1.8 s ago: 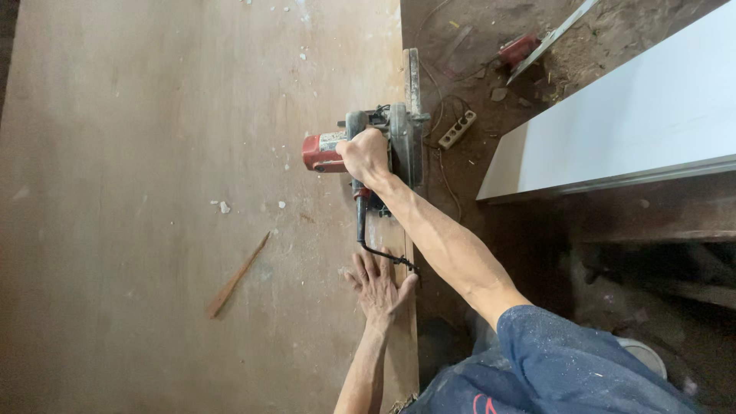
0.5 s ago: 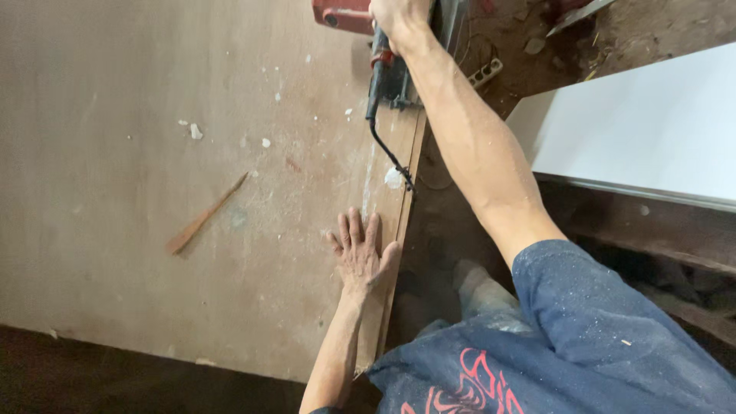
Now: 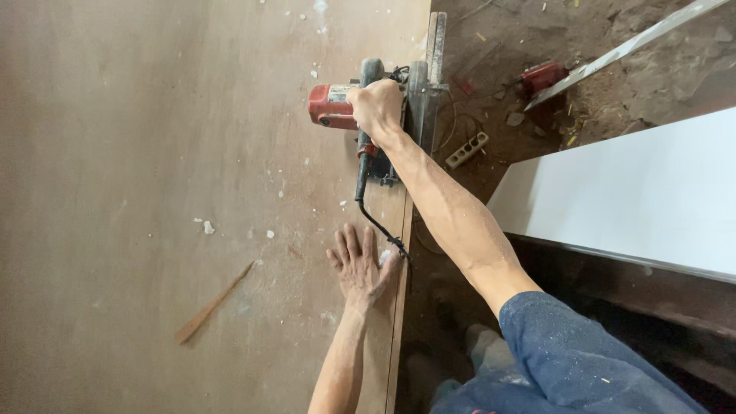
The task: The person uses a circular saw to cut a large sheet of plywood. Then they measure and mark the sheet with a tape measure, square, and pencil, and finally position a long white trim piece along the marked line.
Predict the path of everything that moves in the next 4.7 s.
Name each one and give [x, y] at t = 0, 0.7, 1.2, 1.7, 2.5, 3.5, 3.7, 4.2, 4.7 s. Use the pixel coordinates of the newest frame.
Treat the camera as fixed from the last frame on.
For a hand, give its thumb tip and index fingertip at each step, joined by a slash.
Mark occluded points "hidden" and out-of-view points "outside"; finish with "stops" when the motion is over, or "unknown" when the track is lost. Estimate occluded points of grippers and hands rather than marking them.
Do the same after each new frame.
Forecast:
red and grey circular saw: [379, 113] [385, 59] [388, 25] [391, 5] outside outside outside outside outside
wooden saw edge guide with metal rod: [436, 71] [442, 21] outside outside outside outside outside outside outside
left hand: [393, 257]/[366, 228] [393, 257]/[366, 229] [396, 240]/[366, 212] [411, 184]/[385, 150] [410, 184]/[385, 150] [408, 137]/[383, 111] [404, 92]/[385, 66] [408, 81]/[385, 58] [399, 78]/[381, 56]
right hand: [355, 95]/[358, 109] [361, 37]/[367, 51] [368, 3]/[372, 13] outside outside unknown

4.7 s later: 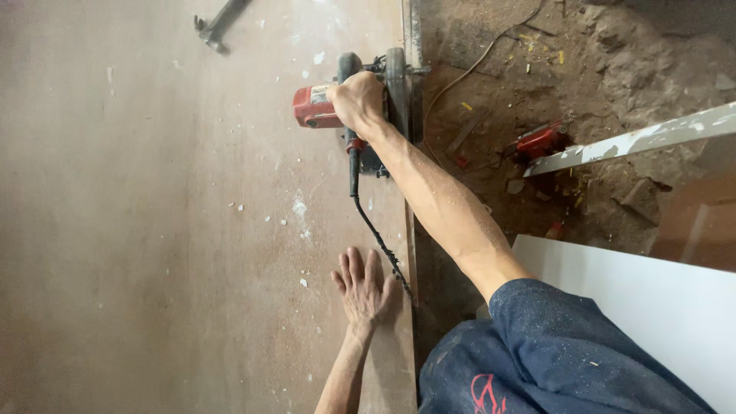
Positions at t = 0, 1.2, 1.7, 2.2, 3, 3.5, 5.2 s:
red and grey circular saw: [361, 109] [358, 76] hidden hidden outside outside hidden
wooden saw edge guide with metal rod: [415, 63] [415, 50] hidden hidden outside [398, 12] hidden
left hand: [390, 276]/[368, 251] [378, 243]/[353, 219] [379, 242]/[354, 219] [401, 209]/[376, 180] [407, 180]/[386, 152] [399, 119]/[372, 92] [402, 258]/[395, 254]
right hand: [338, 92]/[343, 102] [334, 54]/[340, 63] unknown

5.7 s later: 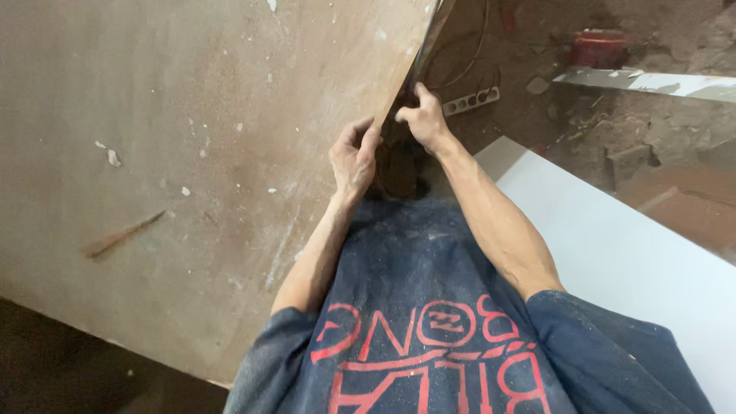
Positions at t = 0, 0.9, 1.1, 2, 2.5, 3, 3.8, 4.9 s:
left hand: [374, 131]/[373, 122] [427, 8]/outside outside outside outside outside outside outside
right hand: [400, 114]/[402, 93] outside outside outside outside outside outside outside

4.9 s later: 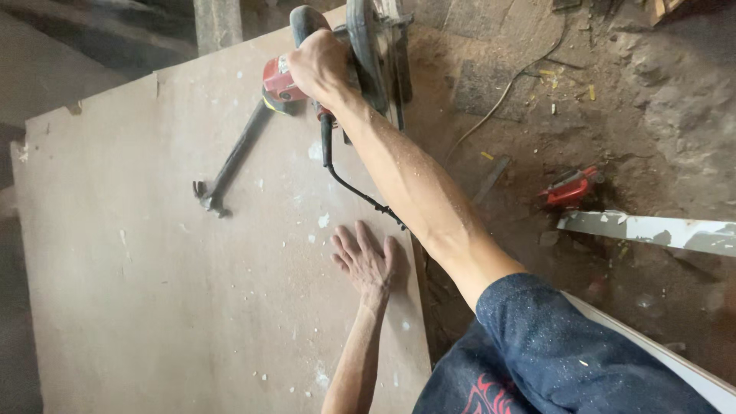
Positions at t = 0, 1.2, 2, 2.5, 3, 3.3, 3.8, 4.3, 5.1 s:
red and grey circular saw: [333, 69] [334, 69] [331, 39] [320, 18] [368, 40] [404, 55] [476, 88] [557, 154] [495, 43]
wooden saw edge guide with metal rod: [398, 40] [396, 45] [398, 21] [394, 16] [413, 17] [425, 18] [451, 20] [520, 74] [448, 17]
left hand: [390, 241]/[355, 225] [405, 238]/[359, 219] [410, 221]/[369, 192] [409, 222]/[371, 196] [413, 224]/[372, 197] [410, 219]/[369, 192] [410, 217]/[370, 191] [410, 219]/[369, 191] [409, 196]/[368, 187]
right hand: [297, 55]/[302, 62] [295, 50]/[298, 63] [288, 12]/[296, 24] outside unknown

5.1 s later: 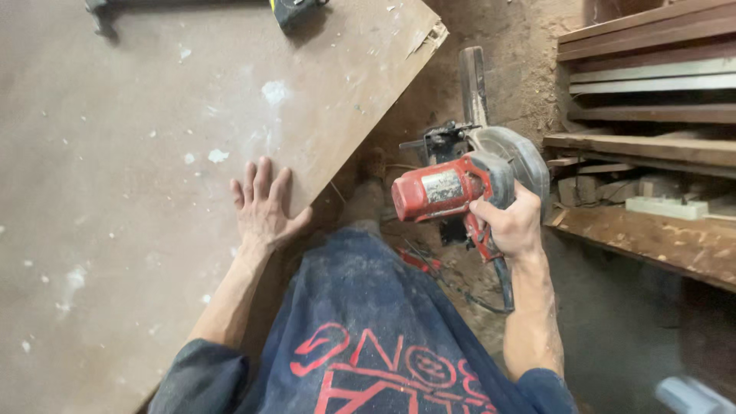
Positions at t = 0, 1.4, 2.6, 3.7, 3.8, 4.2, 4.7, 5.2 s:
red and grey circular saw: [471, 186] outside [510, 179] [493, 157] [495, 158] [494, 151] [485, 140] outside
wooden saw edge guide with metal rod: [474, 103] outside [465, 263] [440, 233] [411, 224] [373, 217] [219, 170] outside
left hand: [309, 212]/[285, 170] [374, 123]/[371, 132] [476, 226]/[483, 241] [424, 248]/[427, 243] [410, 246]/[404, 238] [387, 211]/[381, 213] [262, 156]/[253, 169] outside
right hand: [476, 199]/[479, 178] [606, 10]/outside [589, 158]/[547, 201] [575, 136]/[529, 175] [580, 134]/[533, 179] [582, 148]/[541, 178] [584, 153]/[531, 176] outside

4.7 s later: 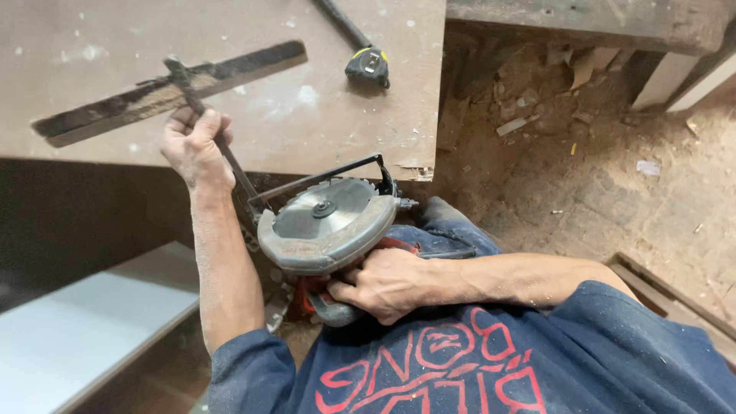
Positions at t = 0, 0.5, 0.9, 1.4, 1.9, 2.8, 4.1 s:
red and grey circular saw: [328, 236] [515, 200] [643, 210] [561, 185] [513, 164] [529, 149] hidden
wooden saw edge guide with metal rod: [178, 92] [438, 55] [553, 154] [492, 164] [478, 151] hidden hidden
black and yellow tape measure: [368, 69] [368, 69] [368, 69] [368, 69] [368, 69] [368, 69] outside
left hand: [212, 111]/[201, 112] [429, 84]/[422, 87] [548, 160]/[544, 164] [489, 173]/[490, 179] [475, 161]/[471, 161] [493, 166]/[483, 161] [373, 163]/[341, 181]
right hand: [375, 308]/[332, 285] [494, 257]/[486, 212] [606, 223]/[600, 209] [544, 194]/[547, 183] [494, 180]/[497, 167] [508, 183]/[505, 176] [381, 39]/[380, 6]

